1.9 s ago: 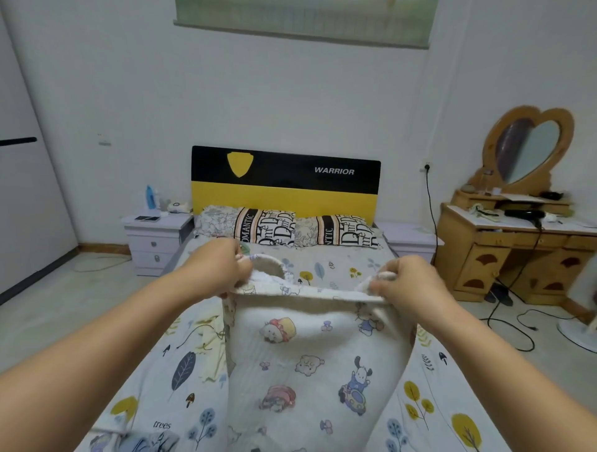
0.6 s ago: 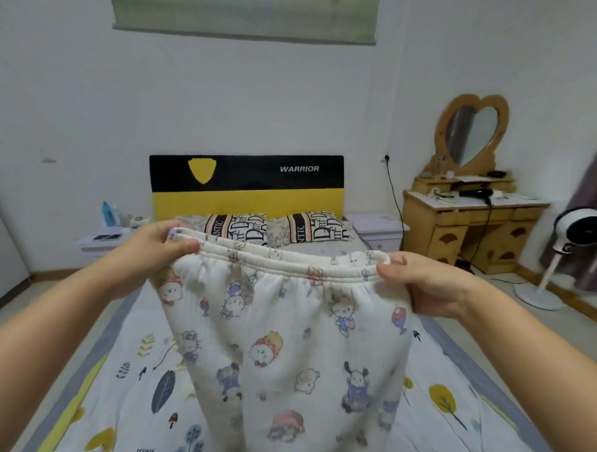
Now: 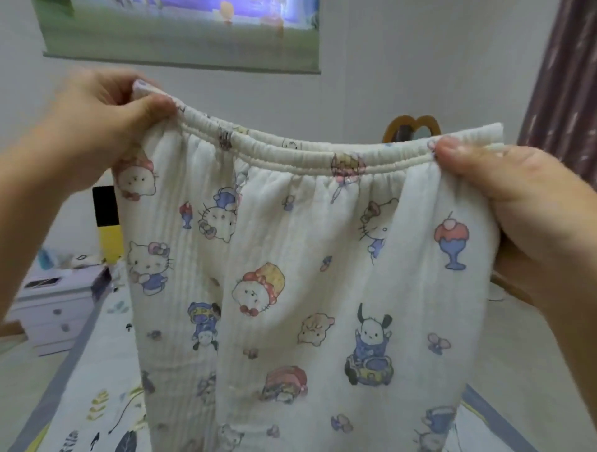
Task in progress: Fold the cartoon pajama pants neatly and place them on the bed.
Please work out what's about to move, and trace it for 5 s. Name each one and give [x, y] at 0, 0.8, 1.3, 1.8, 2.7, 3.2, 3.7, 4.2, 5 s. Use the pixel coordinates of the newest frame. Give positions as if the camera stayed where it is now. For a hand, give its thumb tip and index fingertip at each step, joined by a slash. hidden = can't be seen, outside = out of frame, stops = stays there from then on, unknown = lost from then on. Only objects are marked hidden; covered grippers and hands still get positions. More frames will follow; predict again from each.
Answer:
cartoon print pajama pants: [303, 317] [377, 451] outside outside outside outside [336, 445] outside outside
left hand: [171, 95]/[180, 105] [366, 352]/[366, 339] [375, 401]/[367, 398] [379, 361]/[372, 345] [357, 445]/[361, 448] outside outside outside outside
right hand: [445, 150]/[404, 167] [452, 386]/[455, 395] [452, 438]/[460, 442] [479, 412]/[492, 404] [397, 436]/[389, 426] outside [284, 440]/[280, 426] [279, 443]/[274, 445] [266, 442]/[265, 431]

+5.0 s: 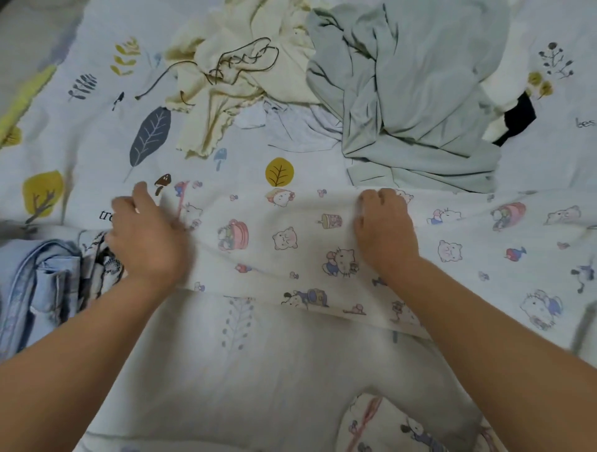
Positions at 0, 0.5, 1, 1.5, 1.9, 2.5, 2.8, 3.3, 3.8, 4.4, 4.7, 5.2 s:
cartoon print pajama pants: [457, 270] [487, 310] [520, 334] [570, 369] [468, 334] [424, 361] [415, 330] [415, 330] [415, 330] [465, 321] [482, 304] [474, 271]
left hand: [169, 222]/[139, 190] [284, 287]/[288, 271] [382, 442]/[369, 422] [218, 445]/outside [273, 415]/[250, 434] [97, 430]/[70, 402] [267, 418]/[263, 368] [414, 425]/[414, 402] outside/[595, 427] outside [589, 281]/[596, 290] [547, 178]/[528, 188]
right hand: [364, 212]/[366, 195] [372, 309]/[368, 297] outside [467, 373]/[500, 396] outside/[403, 427] outside [374, 430]/[387, 374] outside/[449, 430] outside outside outside outside

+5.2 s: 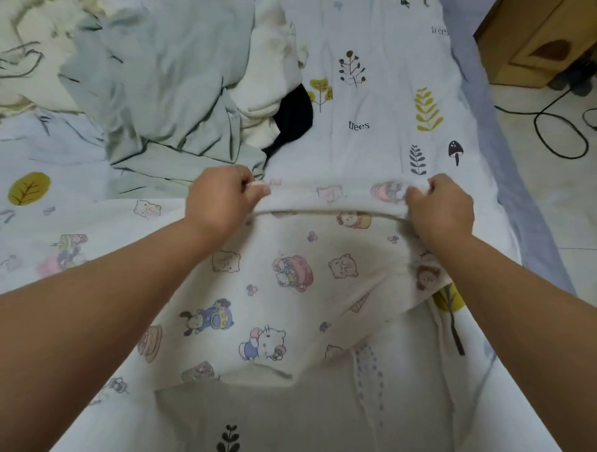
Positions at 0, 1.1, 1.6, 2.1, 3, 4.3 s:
cartoon print pajama pants: [243, 280] [298, 291] [300, 298] [300, 298] [245, 287] [185, 280]
left hand: [268, 182]/[253, 193] [305, 193]/[292, 186] [336, 230]/[332, 194] [288, 265]/[290, 256] [9, 324]/outside outside
right hand: [413, 183]/[421, 190] [493, 224]/[531, 227] [488, 224]/[535, 194] [462, 272]/[460, 266] [238, 362]/[231, 350] [89, 347]/[94, 310]

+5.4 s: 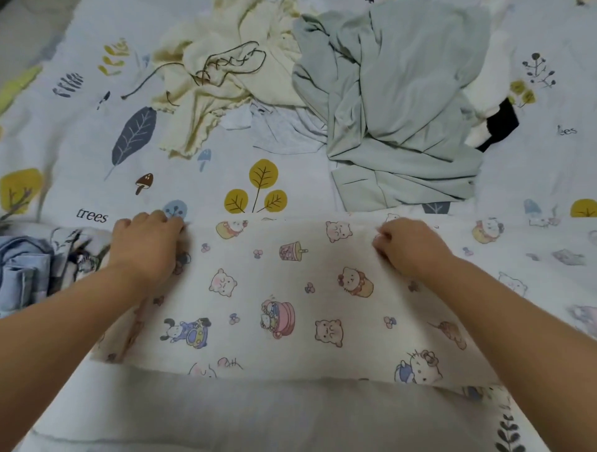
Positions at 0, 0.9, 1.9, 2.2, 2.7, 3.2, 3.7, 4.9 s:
cartoon print pajama pants: [392, 298] [416, 286] [540, 291] [537, 297] [551, 299] [551, 299] [541, 304] [408, 283]
left hand: [164, 242]/[170, 226] [159, 272]/[144, 271] [495, 320]/[483, 297] [421, 294]/[419, 264] [398, 289]/[378, 248] [551, 335]/[536, 296] [547, 334]/[532, 311] [346, 272]/[331, 260]
right hand: [384, 230]/[385, 241] [338, 299]/[343, 272] [538, 301]/[525, 286] [446, 304]/[477, 255] [450, 301]/[465, 258] outside outside [467, 324]/[487, 280]

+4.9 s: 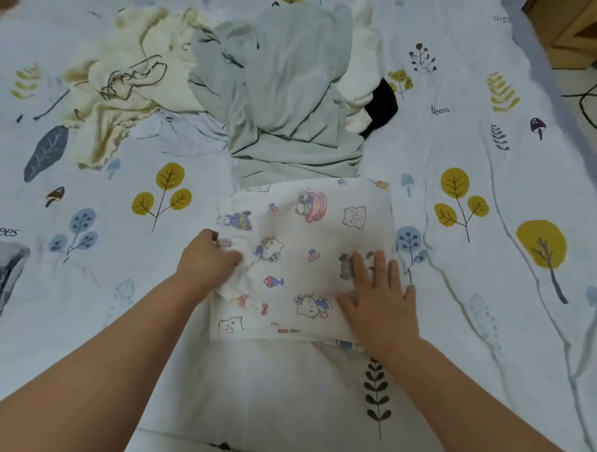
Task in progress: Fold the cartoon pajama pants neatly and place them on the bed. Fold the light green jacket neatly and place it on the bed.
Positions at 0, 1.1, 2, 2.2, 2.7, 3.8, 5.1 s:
cartoon print pajama pants: [303, 259] [300, 265] [40, 322] outside hidden outside outside
right hand: [339, 286]/[357, 246] [339, 258]/[375, 249] [45, 161]/outside unknown

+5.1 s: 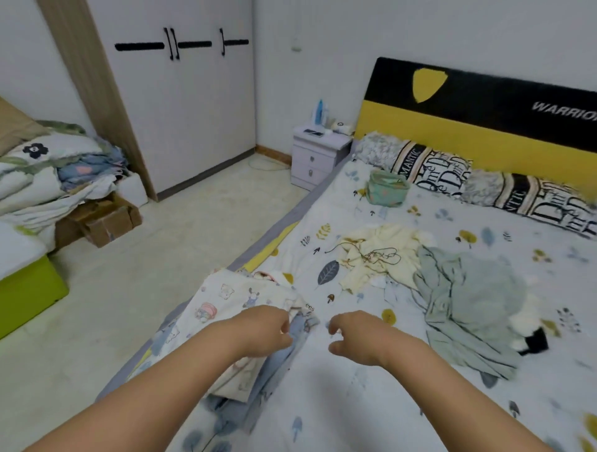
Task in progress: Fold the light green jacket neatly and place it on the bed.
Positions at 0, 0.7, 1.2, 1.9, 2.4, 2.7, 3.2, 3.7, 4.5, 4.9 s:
light green jacket: [471, 308] [471, 308] [471, 308] [471, 308] [473, 305] [511, 300] outside outside outside outside
left hand: [293, 332]/[287, 331] [477, 339]/[458, 325] [459, 331]/[451, 320] [440, 321]/[449, 298] [433, 303]/[438, 302] [462, 263]/[467, 263] [565, 124]/[583, 126] outside outside outside
right hand: [326, 339]/[326, 324] [546, 367]/[533, 354] [529, 367]/[525, 369] [468, 330]/[474, 305] [503, 332]/[492, 324] [573, 309]/[556, 300] outside outside outside outside

